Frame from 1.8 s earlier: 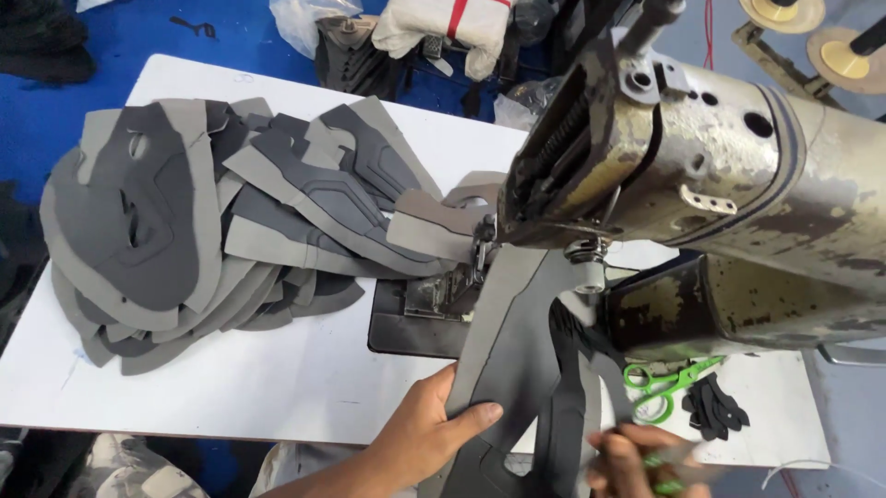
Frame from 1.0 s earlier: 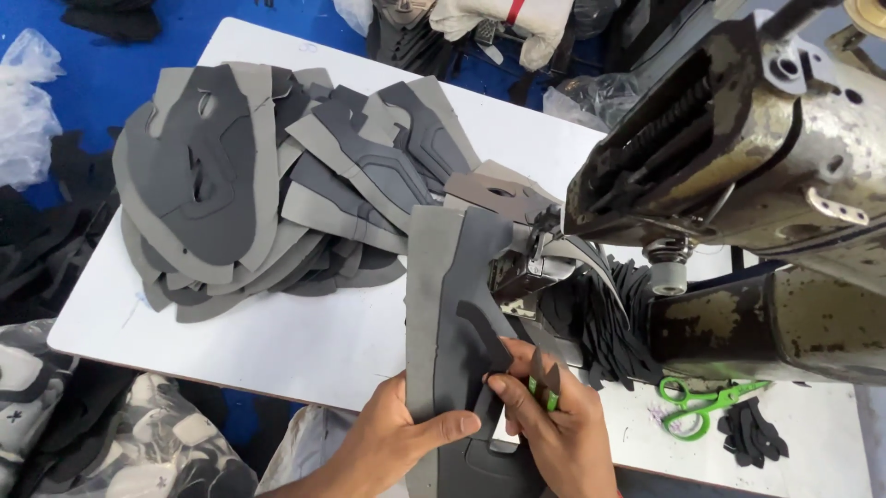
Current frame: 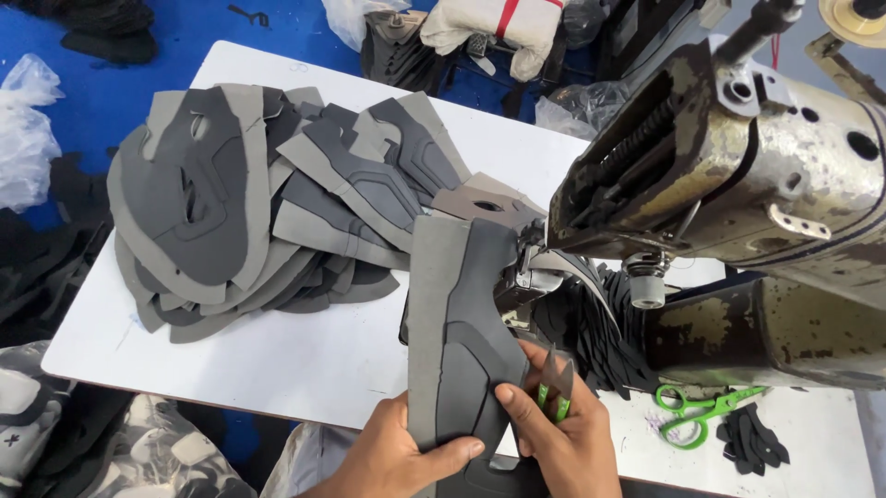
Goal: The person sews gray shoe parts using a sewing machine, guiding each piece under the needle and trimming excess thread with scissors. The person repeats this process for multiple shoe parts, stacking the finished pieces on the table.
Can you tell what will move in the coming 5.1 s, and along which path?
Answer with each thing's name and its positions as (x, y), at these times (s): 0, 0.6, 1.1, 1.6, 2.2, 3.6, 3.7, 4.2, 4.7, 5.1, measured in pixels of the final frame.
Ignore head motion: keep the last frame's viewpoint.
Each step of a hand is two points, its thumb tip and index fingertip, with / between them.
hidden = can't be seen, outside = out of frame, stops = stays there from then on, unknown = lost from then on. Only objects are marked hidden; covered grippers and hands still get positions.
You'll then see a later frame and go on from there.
gray shoe upper: (460, 380) (461, 381) (459, 413) (500, 459) (505, 460) (505, 381) (511, 380) (453, 397) (439, 328) (431, 292)
dark gray trim strip: (494, 369) (494, 364) (474, 372) (480, 369) (484, 365) (492, 389) (498, 390) (479, 405) (464, 344) (462, 307)
green-handled thread snips: (555, 386) (553, 388) (587, 420) (630, 449) (637, 451) (564, 428) (571, 437) (551, 409) (527, 362) (525, 331)
left hand: (469, 447)/(469, 398) (471, 436)/(468, 402) (455, 429)/(453, 400) (460, 428)/(454, 400) (466, 428)/(459, 402) (483, 411)/(483, 386) (499, 408)/(496, 381) (505, 359)/(493, 353) (494, 301)/(517, 285) (496, 276)/(500, 272)
right hand: (501, 391)/(515, 347) (501, 387)/(517, 345) (574, 419)/(574, 429) (582, 435)/(600, 404) (584, 434)/(606, 392) (519, 405)/(530, 393) (527, 411)/(540, 401) (507, 401)/(507, 396) (487, 344)/(489, 343) (488, 311)/(490, 325)

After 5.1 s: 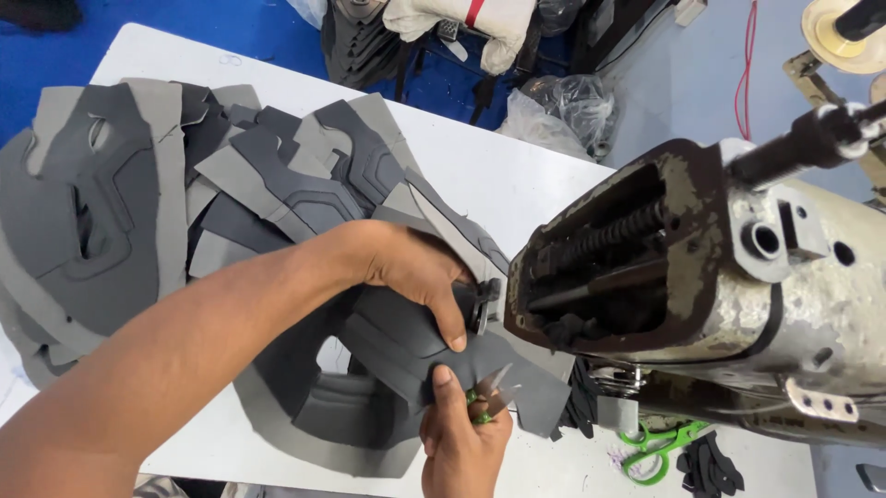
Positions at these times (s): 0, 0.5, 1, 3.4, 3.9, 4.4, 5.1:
gray shoe upper: (381, 353) (390, 382) (394, 388) (494, 433) (492, 426) (496, 404) (497, 363)
dark gray trim strip: (415, 371) (445, 382) (437, 385) (479, 327) (482, 316) (489, 294) (494, 261)
green-handled thread snips: (487, 397) (513, 380) (525, 388) hidden hidden outside (523, 486)
left hand: (454, 346)/(462, 329) (461, 340)/(453, 332) (458, 365)/(485, 300) (473, 363)/(473, 326) (475, 376)/(453, 311) (481, 363)/(459, 291) (468, 345)/(462, 290)
right hand: (446, 372)/(448, 387) (472, 361)/(476, 371) (484, 369)/(481, 373) unknown

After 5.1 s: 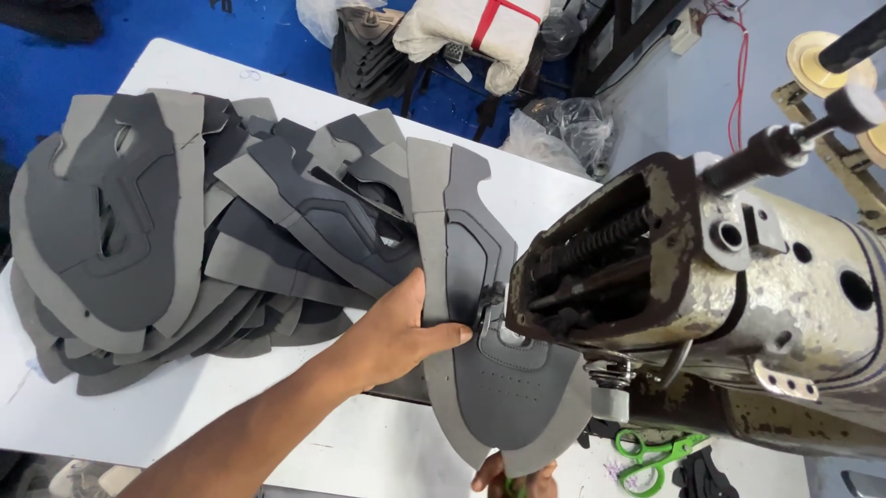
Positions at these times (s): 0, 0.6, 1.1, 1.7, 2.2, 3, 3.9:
gray shoe upper: (491, 353) (491, 356) (484, 351) (484, 351) (484, 351) (460, 341) (480, 340)
dark gray trim strip: (490, 252) (482, 255) (460, 275) (460, 275) (460, 275) hidden hidden
green-handled thread snips: (515, 484) (474, 450) (432, 415) (414, 432) (397, 448) (561, 383) (561, 457)
gray stitched shoe upper: (363, 187) (346, 182) (311, 198) (290, 209) (373, 176) stops
left hand: (465, 334)/(460, 285) (423, 270)/(379, 198) (354, 266)/(332, 205) (333, 281)/(315, 227) (435, 250)/(447, 213) (461, 319)/(442, 295) (444, 408)/(449, 347)
right hand: (550, 452)/(513, 448) (495, 444)/(493, 432) (430, 418)/(426, 415) (359, 288)/(347, 314) (373, 443)/(389, 382) (530, 364)/(542, 338) (520, 440)/(552, 388)

